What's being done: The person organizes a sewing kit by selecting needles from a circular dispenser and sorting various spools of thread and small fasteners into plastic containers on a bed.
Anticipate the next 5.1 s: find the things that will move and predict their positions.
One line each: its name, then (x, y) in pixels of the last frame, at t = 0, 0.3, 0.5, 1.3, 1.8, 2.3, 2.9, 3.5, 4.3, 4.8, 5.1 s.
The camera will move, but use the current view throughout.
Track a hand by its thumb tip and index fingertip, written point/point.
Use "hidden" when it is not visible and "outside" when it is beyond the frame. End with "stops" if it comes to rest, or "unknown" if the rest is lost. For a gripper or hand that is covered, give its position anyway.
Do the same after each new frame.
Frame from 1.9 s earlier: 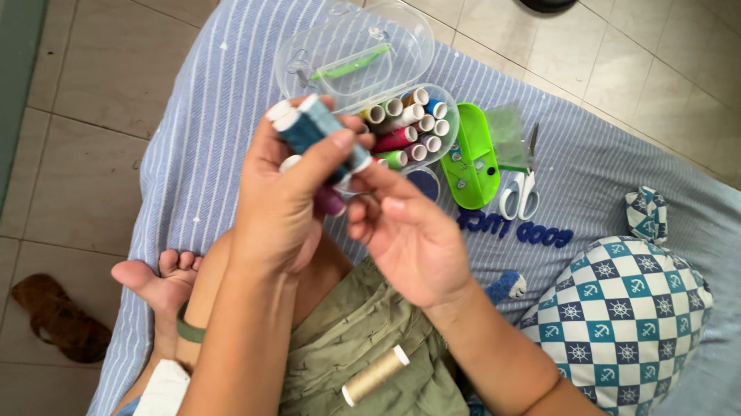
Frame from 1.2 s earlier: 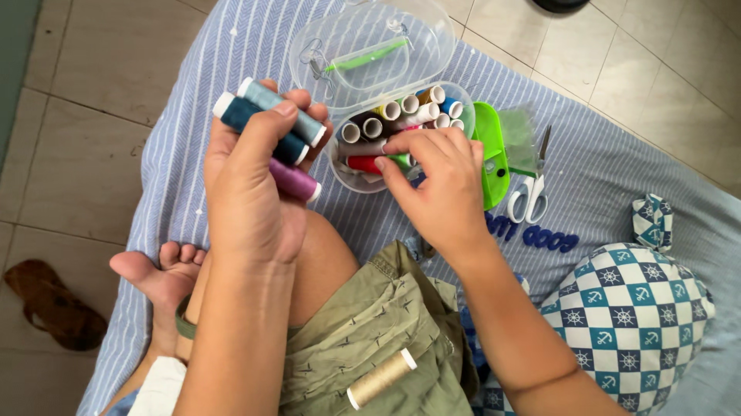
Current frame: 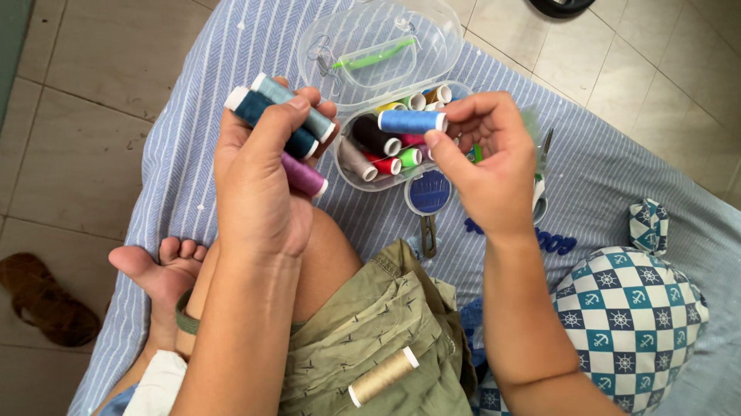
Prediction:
light blue thread spool: (294, 107) (297, 106) (301, 104) (308, 106) (303, 104) (318, 112) (317, 114) (312, 116) (309, 117) (317, 122) (321, 128)
dark teal thread spool: (269, 120) (273, 119) (276, 117) (283, 116) (277, 115) (294, 121) (295, 124) (289, 123) (287, 125) (297, 127) (298, 131)
purple thread spool: (301, 176) (305, 174) (308, 173) (312, 172) (308, 173) (314, 179) (315, 180) (311, 183) (310, 184) (317, 185) (317, 188)
cornflower blue thread spool: (412, 121) (367, 140) (367, 140) (367, 140) (371, 134) (374, 129) (412, 138) hidden hidden hidden hidden
left hand: (296, 102)/(282, 87) (300, 101)/(286, 84) (303, 98)/(289, 82) (312, 101)/(296, 79) (305, 99)/(289, 85) (322, 106)/(308, 95) (324, 110)/(307, 101) (319, 109)/(301, 102) (317, 113)/(298, 100) (326, 117)/(303, 107) (327, 123)/(302, 112)
right hand: (427, 135)/(450, 114) (419, 151)/(428, 123) (432, 169)/(410, 156) (405, 185)/(407, 167) (349, 163)/(364, 142) (391, 139)/(381, 125) (427, 150)/(411, 135) (362, 165)/(355, 151) (354, 162)/(355, 154) (353, 145)/(356, 148) (348, 145)/(353, 148)

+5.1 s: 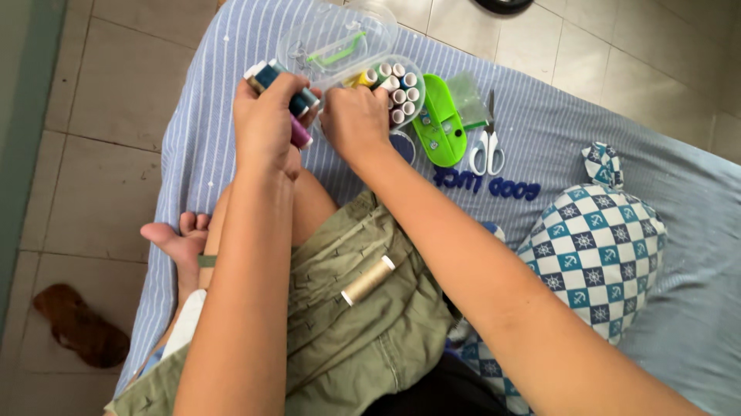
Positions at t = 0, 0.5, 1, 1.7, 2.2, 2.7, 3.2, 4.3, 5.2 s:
light blue thread spool: (296, 84) (297, 90) (296, 93) (297, 94) (313, 92) (324, 98) (320, 93) (320, 72) (316, 67)
dark teal thread spool: (279, 88) (281, 94) (280, 94) (280, 95) (295, 96) (304, 98) (301, 94) (302, 75) (298, 71)
purple thread spool: (300, 134) (299, 140) (296, 140) (297, 140) (305, 141) (307, 144) (305, 140) (309, 121) (307, 119)
small clear button: hidden hidden hidden hidden (370, 97) (462, 131) hidden hidden hidden
left hand: (299, 77)/(281, 75) (302, 82)/(284, 79) (303, 87)/(282, 79) (302, 87)/(284, 82) (319, 88)/(305, 80) (330, 93)/(317, 79) (324, 90)/(312, 77) (325, 71)/(312, 56) (321, 66)/(308, 52)
right hand: (324, 110)/(329, 113) (315, 102)/(325, 112) (316, 108)/(319, 110) (331, 125)/(332, 112) (383, 102)/(378, 89) (462, 135)/(467, 126) (478, 129)/(481, 122) (403, 84)/(382, 72) (414, 80)/(390, 73)

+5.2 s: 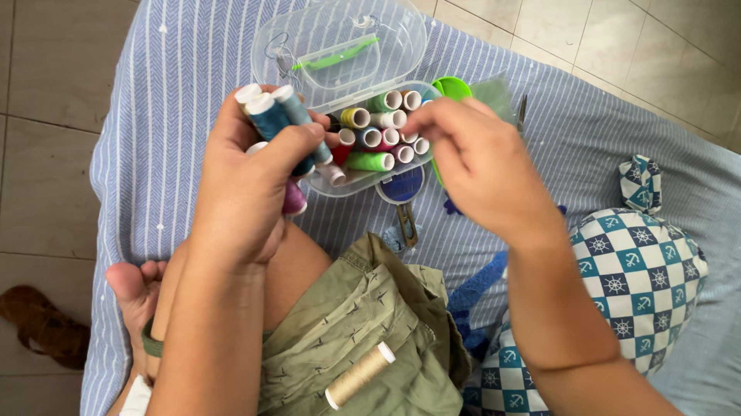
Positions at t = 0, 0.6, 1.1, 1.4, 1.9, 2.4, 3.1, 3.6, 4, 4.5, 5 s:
light blue thread spool: (302, 125) (280, 115) (271, 111) (271, 114) (271, 116) (271, 116) (281, 122) (283, 125) (284, 125) (293, 130) (299, 131)
dark teal thread spool: (277, 132) (257, 125) (246, 123) (247, 126) (247, 128) (246, 127) (256, 132) (259, 134) (260, 134) (269, 138) (275, 139)
purple thread spool: (292, 199) (282, 188) (278, 186) (278, 186) (278, 188) (277, 188) (281, 194) (283, 195) (283, 196) (287, 200) (292, 201)
tan thread spool: (247, 98) (221, 96) (208, 93) (210, 96) (209, 99) (209, 98) (222, 102) (226, 103) (227, 104) (239, 106) (247, 106)
pale pinkish grey thread spool: (331, 173) (331, 173) (354, 154) (368, 151) (359, 140) (336, 143) (336, 143) (336, 143) (336, 143) hidden hidden
lime green thread spool: (370, 162) (370, 162) (370, 162) (370, 162) (370, 162) (370, 162) (344, 180) stops
hot pink thread spool: (387, 139) (387, 139) (387, 139) (387, 139) (387, 139) (387, 139) (387, 139) (387, 139) (376, 166) (365, 175) (365, 175)
left hand: (309, 127)/(290, 100) (286, 116)/(268, 90) (275, 113)/(254, 90) (275, 113)/(257, 93) (273, 115)/(256, 96) (275, 113)/(254, 94) (285, 122)/(264, 95) (290, 126)/(267, 99) (291, 127)/(268, 98) (299, 134)/(276, 102) (308, 137)/(285, 105)
right hand: (437, 136)/(405, 124) (370, 178)/(362, 165) (388, 142)/(387, 136) (405, 143)/(405, 142) (395, 135)/(397, 133) (426, 151)/(415, 146) (372, 238)/(339, 188) (353, 232)/(337, 189) (366, 230)/(373, 170) (377, 229)/(379, 176) (362, 227)/(371, 176)

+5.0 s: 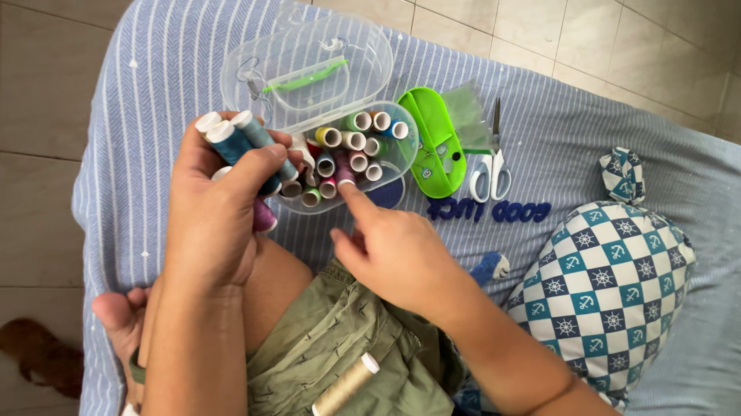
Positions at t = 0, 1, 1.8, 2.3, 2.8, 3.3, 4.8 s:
right hand: (337, 235)/(345, 184) (406, 143)/(386, 133) (420, 173)/(403, 172) (390, 163)/(394, 153) (399, 171)/(404, 165) (386, 181)/(381, 176) (391, 187)/(397, 179)

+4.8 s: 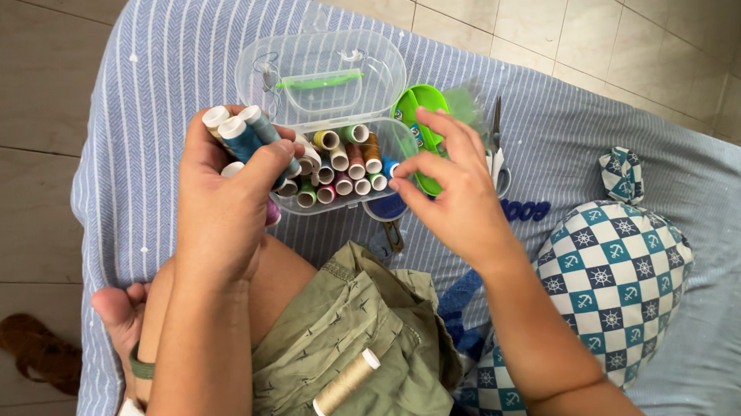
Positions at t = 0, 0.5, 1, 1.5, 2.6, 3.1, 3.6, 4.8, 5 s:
light blue thread spool: (269, 136) (270, 137) (363, 189) (420, 120) hidden hidden hidden hidden hidden
dark teal thread spool: (248, 148) (249, 148) (337, 184) (293, 160) (418, 163) (397, 162) hidden hidden hidden
purple thread spool: (271, 213) (271, 212) (322, 238) (300, 228) hidden hidden (276, 200) (392, 139) (379, 143)
tan thread spool: (215, 121) (216, 121) (326, 148) hidden (325, 174) (361, 211) (400, 146) hidden hidden
left hand: (281, 145)/(254, 113) (282, 145)/(256, 116) (365, 194)/(362, 158) (321, 161)/(319, 129) (372, 186)/(357, 186) (379, 241)/(387, 203) (243, 116)/(257, 95) (257, 161)/(211, 115) (257, 115)/(248, 106)
right hand: (397, 185)/(402, 177) (389, 182)/(398, 172) (365, 174)/(354, 149) (451, 117)/(461, 102) (422, 173)/(437, 141) (381, 215)/(375, 188) (401, 158)/(416, 140) (406, 149)/(403, 131) (396, 142)/(392, 126)

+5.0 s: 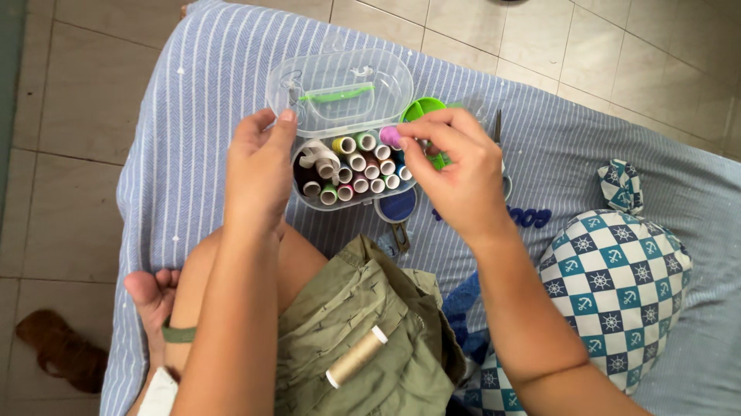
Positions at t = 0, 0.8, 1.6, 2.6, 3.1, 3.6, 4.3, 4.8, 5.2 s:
clear plastic sewing box: (345, 131) (346, 137) (342, 135) (340, 128) (309, 110) (310, 125) (289, 136) stops
small clear zip bag: (466, 127) (466, 127) (466, 127) (466, 127) (466, 127) (466, 127) (461, 139) (431, 163) (428, 172)
left hand: (287, 118)/(278, 112) (295, 121)/(287, 99) (279, 119)/(274, 104) (272, 115)/(273, 103) (234, 111)/(231, 99) (247, 120)/(254, 112) (470, 269)/(453, 247) (438, 179)/(419, 173) (429, 183)/(426, 166)
right hand: (406, 140)/(403, 125) (302, 108)/(305, 74) (353, 96)/(349, 72) (415, 37)/(415, 31) (459, 72)/(460, 55) (475, 164)/(498, 135) (475, 156)/(481, 153) (456, 200)/(460, 188) (481, 189)/(484, 157)

